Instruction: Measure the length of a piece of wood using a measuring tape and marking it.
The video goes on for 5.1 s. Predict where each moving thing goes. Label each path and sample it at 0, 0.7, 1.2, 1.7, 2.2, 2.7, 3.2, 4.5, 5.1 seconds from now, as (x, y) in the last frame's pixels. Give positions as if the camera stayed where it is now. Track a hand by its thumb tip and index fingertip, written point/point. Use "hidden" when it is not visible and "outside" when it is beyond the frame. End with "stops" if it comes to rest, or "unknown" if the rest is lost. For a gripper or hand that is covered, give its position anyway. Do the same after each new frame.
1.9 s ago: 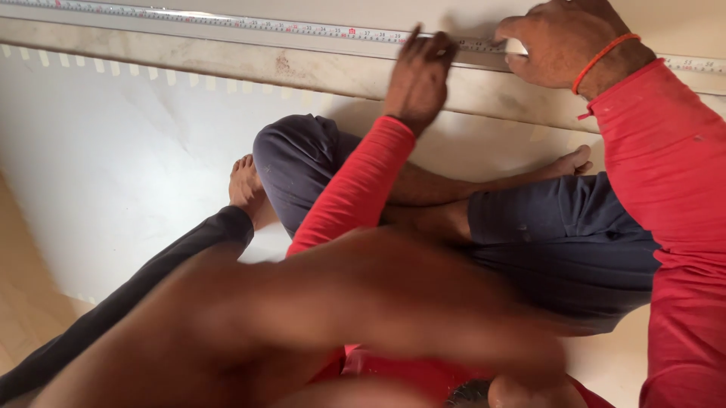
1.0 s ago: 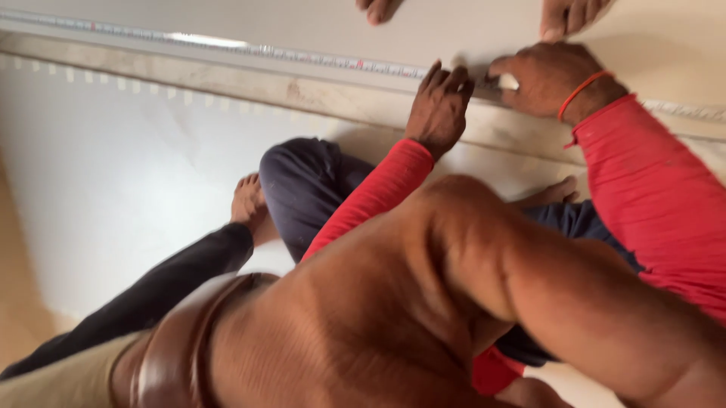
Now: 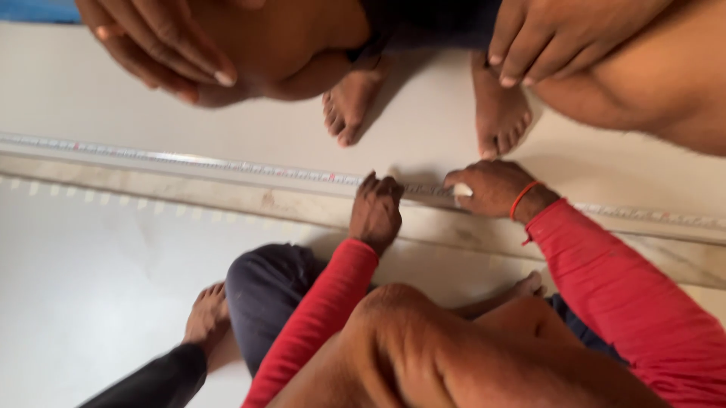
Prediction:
small white glue bottle with blue label: (462, 190) (461, 192) (459, 189) (495, 194) (481, 196) hidden hidden hidden hidden
left hand: (393, 194)/(402, 193) (412, 201)/(420, 192) (400, 199)/(412, 190) (407, 201)/(418, 189) (404, 201)/(419, 188) (403, 201)/(418, 188) (401, 202)/(418, 187) (448, 208)/(455, 195) (429, 203)/(437, 195)
right hand: (461, 201)/(449, 188) (465, 202)/(451, 186) (461, 202)/(449, 189) (495, 207)/(473, 185) (486, 208)/(473, 196) (483, 208)/(480, 197) (486, 206)/(475, 198) (491, 200)/(479, 196) (492, 201)/(477, 195)

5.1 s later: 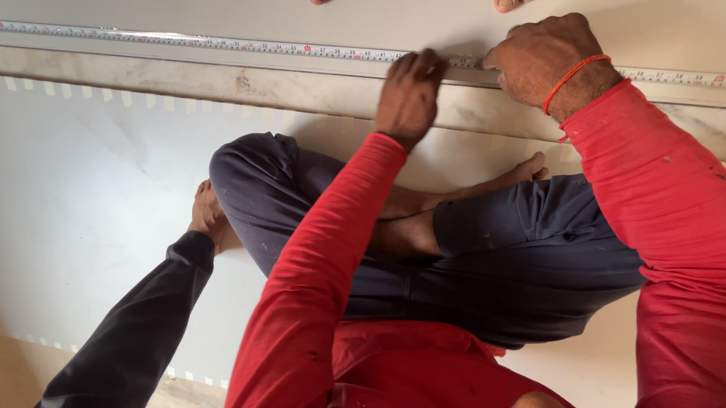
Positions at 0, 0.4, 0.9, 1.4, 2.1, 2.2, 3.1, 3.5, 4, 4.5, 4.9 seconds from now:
small white glue bottle with blue label: hidden hidden hidden (511, 62) (560, 61) (565, 60) hidden hidden (549, 70) (559, 70) (566, 69)
left hand: (432, 78)/(444, 66) (430, 84)/(442, 63) (462, 89)/(469, 63) (418, 89)/(433, 62) (444, 92)/(463, 63) (445, 91)/(463, 60) (447, 90)/(464, 60) (446, 92)/(464, 60) (449, 90)/(463, 62) (446, 90)/(462, 61) (441, 86)/(461, 64)
right hand: (510, 72)/(493, 64) (510, 76)/(493, 66) (512, 69)/(496, 65) (517, 85)/(494, 56) (548, 76)/(540, 52) (546, 74)/(534, 55) (544, 76)/(541, 75) (545, 77)/(541, 72) (555, 78)/(543, 72) (551, 84)/(544, 73) (555, 87)/(546, 76)

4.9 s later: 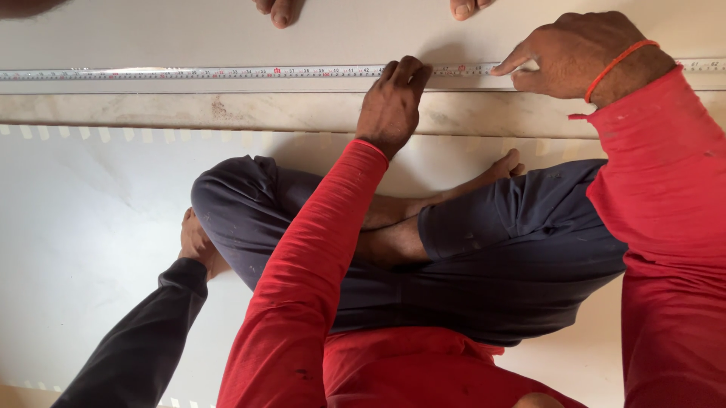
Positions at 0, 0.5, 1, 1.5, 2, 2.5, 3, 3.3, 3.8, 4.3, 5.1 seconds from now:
small white glue bottle with blue label: (526, 66) (518, 67) (514, 68) (513, 66) (511, 66) (509, 66) (513, 67) (512, 68) (513, 70) (519, 65) (539, 68)
left hand: (410, 94)/(426, 70) (411, 98)/(426, 65) (406, 100)/(427, 67) (408, 101)/(427, 66) (410, 99)/(427, 66) (410, 101)/(426, 65) (423, 97)/(434, 70) (442, 96)/(452, 71) (472, 98)/(481, 72) (440, 98)/(450, 71) (467, 99)/(481, 71)

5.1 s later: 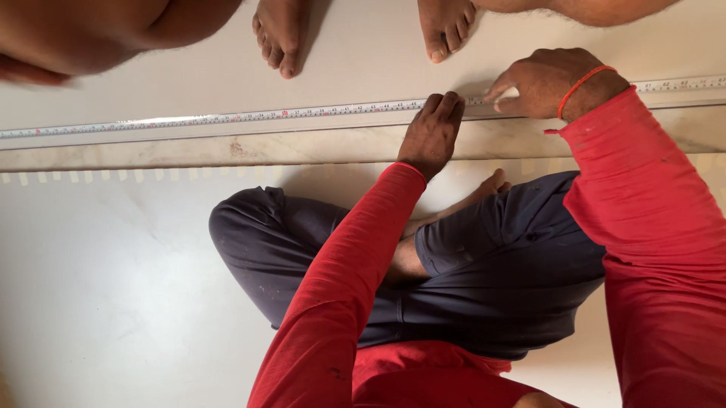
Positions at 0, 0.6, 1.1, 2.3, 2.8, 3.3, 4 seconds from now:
small white glue bottle with blue label: (508, 94) (569, 90) hidden hidden hidden hidden hidden
left hand: (449, 124)/(459, 100) (448, 127)/(459, 100) (446, 127)/(460, 98) (445, 126)/(460, 97) (451, 123)/(463, 99) (475, 124)/(487, 100) (500, 122)/(509, 102)
right hand: (502, 110)/(495, 98) (578, 116)/(539, 95) (552, 107)/(548, 97) (548, 106)/(546, 97) (547, 105)/(546, 99) (548, 105)/(547, 102) (553, 103)/(563, 110)

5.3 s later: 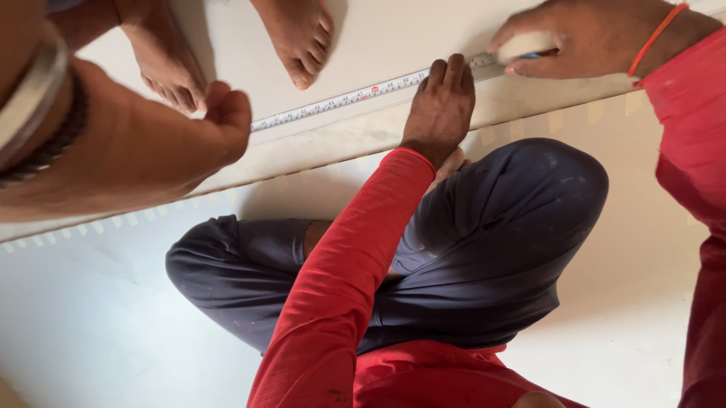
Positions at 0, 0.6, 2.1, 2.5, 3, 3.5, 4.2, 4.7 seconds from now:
small white glue bottle with blue label: (531, 51) (576, 41) (561, 43) (560, 44) (557, 47) (558, 46) (560, 51) (579, 41)
left hand: (458, 92)/(458, 67) (457, 93)/(461, 62) (464, 92)/(469, 63) (495, 85)/(497, 59) (517, 82)/(519, 61) (422, 107)/(435, 75) (509, 87)/(515, 55) (504, 83)/(513, 54)
right hand: (517, 68)/(498, 40) (559, 53)/(543, 46) (549, 57)/(547, 41) (548, 61)/(542, 44) (549, 58)/(550, 43) (548, 56)/(538, 42) (556, 62)/(554, 48) (601, 42)/(588, 21)

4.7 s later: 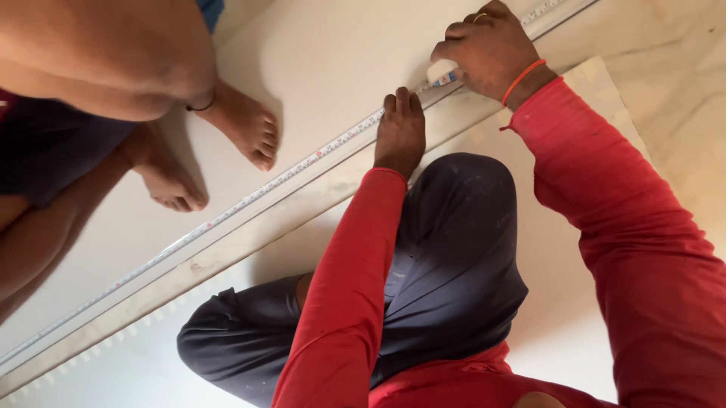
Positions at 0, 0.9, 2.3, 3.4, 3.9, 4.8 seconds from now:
small white glue bottle with blue label: (444, 75) (471, 56) hidden hidden hidden hidden
right hand: (460, 70)/(441, 61) (464, 78)/(456, 55) (509, 49)/(494, 49) (480, 55)/(473, 51) (482, 67)/(477, 62) (465, 65)/(465, 57)

